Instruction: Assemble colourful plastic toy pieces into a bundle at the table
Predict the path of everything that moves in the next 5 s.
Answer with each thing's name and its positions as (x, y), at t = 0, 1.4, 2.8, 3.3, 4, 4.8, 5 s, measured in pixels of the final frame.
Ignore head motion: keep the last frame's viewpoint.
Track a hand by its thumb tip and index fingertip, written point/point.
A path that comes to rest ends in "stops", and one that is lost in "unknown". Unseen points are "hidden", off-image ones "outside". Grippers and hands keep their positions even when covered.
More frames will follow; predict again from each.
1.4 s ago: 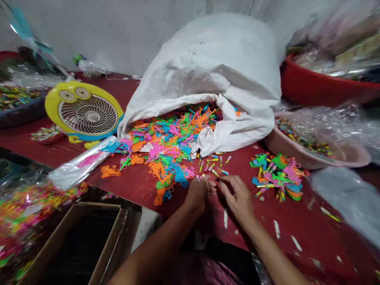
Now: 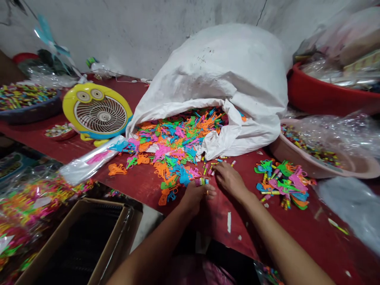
bundle of small colourful tubes: (202, 182) (195, 179) (207, 174) (203, 172) (206, 179) (206, 176) (207, 180)
left hand: (213, 186)/(211, 185) (206, 176)/(202, 179) (219, 177)/(212, 176) (216, 174)/(210, 172) (212, 164)/(209, 168) (221, 174)/(215, 176) (217, 173)/(214, 177)
right hand: (219, 174)/(211, 170) (207, 178)/(206, 180) (232, 172)/(228, 173) (223, 168)/(225, 167) (213, 187)/(215, 178) (216, 184)/(217, 189) (212, 198)/(216, 174)

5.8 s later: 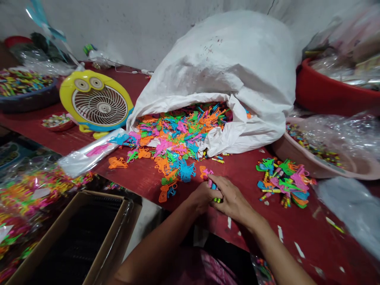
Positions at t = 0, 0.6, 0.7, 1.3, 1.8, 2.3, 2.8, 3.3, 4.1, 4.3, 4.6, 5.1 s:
bundle of small colourful tubes: (214, 188) (202, 176) (205, 177) (221, 166) (195, 190) (183, 191) (194, 189) (209, 187) (214, 185) (216, 187) (217, 189) (224, 197)
orange and pink toy guns: (205, 172) (205, 172) (205, 172) (205, 172) (205, 172) (202, 177) (204, 186) (231, 194) (244, 192) (240, 192) (237, 191) (238, 188)
left hand: (226, 198)/(223, 191) (213, 177)/(209, 178) (214, 176)/(211, 175) (223, 169)/(224, 163) (214, 199)/(209, 193) (197, 194)/(192, 195) (206, 188)/(199, 184) (227, 189)/(216, 187) (226, 191)/(220, 186) (225, 191)/(220, 184) (223, 191)/(221, 184) (225, 194)/(226, 187)
right hand: (215, 199)/(207, 175) (223, 165)/(217, 164) (224, 169)/(220, 169) (230, 166)/(228, 161) (203, 188)/(196, 175) (207, 180)/(208, 175) (214, 188)/(209, 182) (231, 192)/(228, 188) (240, 193)/(239, 196) (237, 194)/(237, 197) (233, 195)/(234, 199) (235, 191)/(236, 199)

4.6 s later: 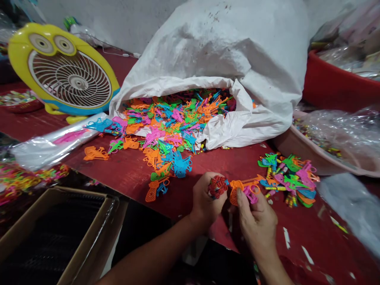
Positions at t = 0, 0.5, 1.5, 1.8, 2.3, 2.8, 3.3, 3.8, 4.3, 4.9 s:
bundle of small colourful tubes: (217, 187) (227, 197) (186, 187) (178, 187) (183, 184) (201, 185) (200, 181) (209, 185) (213, 189) (210, 188)
orange and pink toy guns: (245, 190) (248, 186) (291, 175) hidden hidden hidden hidden hidden hidden hidden
blue toy guns: (182, 165) (182, 165) (182, 165) (182, 165) (205, 182) (227, 195) (230, 205) (239, 195) (235, 204) (241, 192)
left hand: (225, 188)/(223, 181) (228, 193)/(230, 185) (201, 189)/(193, 185) (194, 188)/(185, 184) (197, 186)/(188, 182) (222, 195)/(209, 187) (218, 189)/(208, 182) (227, 193)/(219, 185) (230, 198)/(223, 187) (224, 195)/(217, 187)
right hand: (238, 194)/(238, 199) (241, 189)/(241, 198) (285, 173)/(287, 180) (211, 169)/(205, 159) (208, 185)/(206, 178) (225, 199)/(219, 192) (235, 197)/(210, 205) (235, 200)/(246, 183) (237, 211)/(235, 192) (242, 194)/(242, 195)

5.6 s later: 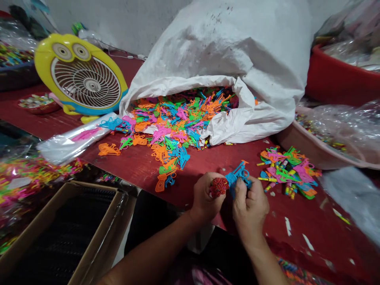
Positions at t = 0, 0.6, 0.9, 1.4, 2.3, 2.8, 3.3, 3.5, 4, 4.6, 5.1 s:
bundle of small colourful tubes: (218, 187) (160, 186) (184, 162) (182, 164) (204, 171) (206, 174) (208, 175) (207, 175) (207, 177) (214, 183) (210, 182)
blue toy guns: (237, 177) (293, 169) (293, 169) (293, 169) (293, 169) (293, 169) (293, 169) (293, 169) hidden hidden hidden
blue and green toy guns: hidden hidden (194, 150) (214, 157) (214, 168) (225, 183) (243, 178) (239, 177) (232, 175) stops
left hand: (223, 188)/(224, 182) (173, 180)/(167, 175) (192, 165)/(187, 161) (191, 164)/(185, 159) (219, 175)/(211, 172) (220, 180)/(214, 177) (224, 181)/(216, 173) (221, 181)/(214, 174) (216, 180)/(213, 176) (216, 185)/(219, 183) (215, 184)/(216, 182)

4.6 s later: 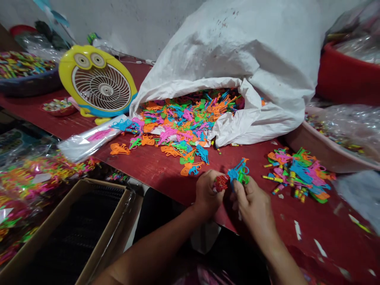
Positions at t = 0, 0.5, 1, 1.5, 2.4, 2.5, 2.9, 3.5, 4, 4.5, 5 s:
bundle of small colourful tubes: (220, 183) (216, 182) (214, 181) (213, 180) (216, 183) (216, 183) (216, 181) (194, 176) (194, 176) (206, 172) (218, 179)
blue toy guns: (202, 154) (202, 154) (202, 154) (202, 154) (202, 154) (202, 154) (202, 154) (202, 154) (203, 152) (225, 164) (248, 172)
left hand: (223, 185)/(225, 183) (222, 184)/(223, 182) (221, 181)/(220, 179) (221, 181)/(219, 179) (221, 183)/(222, 182) (221, 183)/(222, 183) (221, 184)/(221, 182) (210, 175)/(203, 173) (206, 178)/(201, 177) (218, 175)/(214, 171) (229, 183)/(225, 179)
right hand: (234, 182)/(235, 192) (233, 181)/(232, 194) (233, 186)/(231, 193) (230, 187)/(229, 193) (232, 185)/(231, 192) (232, 185)/(232, 192) (230, 184)/(229, 191) (314, 169)/(319, 176) (204, 159)/(203, 146) (234, 172)/(236, 172) (244, 184)/(238, 193)

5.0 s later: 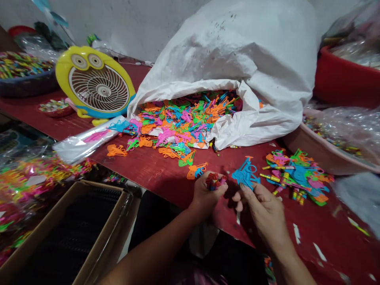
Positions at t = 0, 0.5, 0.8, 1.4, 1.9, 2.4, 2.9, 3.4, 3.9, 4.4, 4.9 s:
bundle of small colourful tubes: (216, 181) (214, 181) (214, 182) (216, 185) (205, 177) (190, 178) (201, 174) (205, 173) (210, 176) (215, 180) (215, 181)
blue toy guns: (245, 175) (237, 178) (236, 179) (232, 179) (313, 161) (301, 163) (301, 163) hidden hidden hidden hidden
orange and blue toy guns: (197, 171) (197, 171) (197, 171) (197, 171) (197, 171) (200, 171) (219, 174) (226, 183) (245, 184) (242, 184) (239, 184)
left hand: (227, 186)/(223, 181) (225, 184)/(220, 181) (225, 185)/(220, 183) (224, 187)/(221, 186) (221, 177)/(213, 176) (206, 177)/(200, 173) (213, 173)/(208, 171) (221, 176)/(216, 179) (224, 178)/(218, 178) (229, 185)/(224, 183) (226, 185)/(220, 186)
right hand: (241, 187)/(236, 196) (233, 190)/(229, 196) (232, 191)/(229, 198) (229, 188)/(226, 200) (304, 164)/(297, 173) (206, 170)/(198, 165) (224, 186)/(222, 190) (238, 187)/(233, 172) (241, 185)/(239, 183) (239, 187)/(238, 189) (236, 188)/(236, 189)

